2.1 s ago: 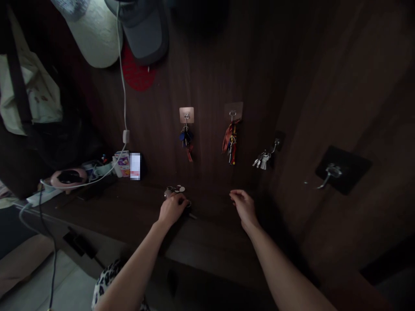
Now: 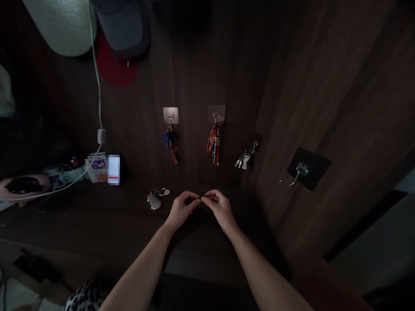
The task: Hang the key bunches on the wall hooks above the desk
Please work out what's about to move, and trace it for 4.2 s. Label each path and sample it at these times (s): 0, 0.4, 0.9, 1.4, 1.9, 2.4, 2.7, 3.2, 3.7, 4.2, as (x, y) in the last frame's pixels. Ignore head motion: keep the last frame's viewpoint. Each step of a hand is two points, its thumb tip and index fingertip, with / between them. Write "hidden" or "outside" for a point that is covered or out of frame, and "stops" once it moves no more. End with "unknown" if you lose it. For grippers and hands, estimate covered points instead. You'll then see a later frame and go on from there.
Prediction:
black key bunch with metal clasp: (201, 205) (198, 207) (203, 206) (263, 198) (268, 201) (277, 207) stops
left hand: (200, 201)/(198, 199) (195, 196)/(196, 196) (193, 194)/(195, 193) (191, 199)/(192, 200) (190, 199)/(192, 199) (190, 199)/(192, 200) (185, 199)/(190, 197) (193, 204)/(193, 202) (189, 193)/(194, 192) (197, 199)/(198, 191)
right hand: (202, 197)/(205, 198) (201, 197)/(195, 201) (204, 197)/(204, 201) (263, 187)/(263, 189) (274, 192)/(271, 191) (246, 198)/(240, 194) (221, 200)/(218, 199) (207, 200)/(205, 199) (204, 201)/(200, 198) (200, 200)/(199, 194)

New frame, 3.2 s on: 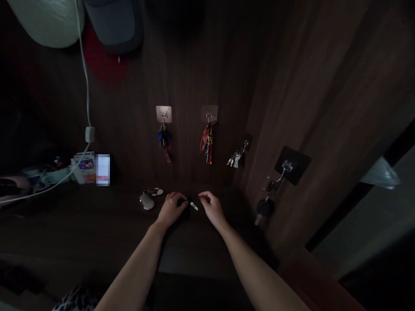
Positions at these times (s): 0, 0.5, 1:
left hand: (186, 202)/(187, 201) (183, 191)/(188, 191) (191, 198)/(192, 190)

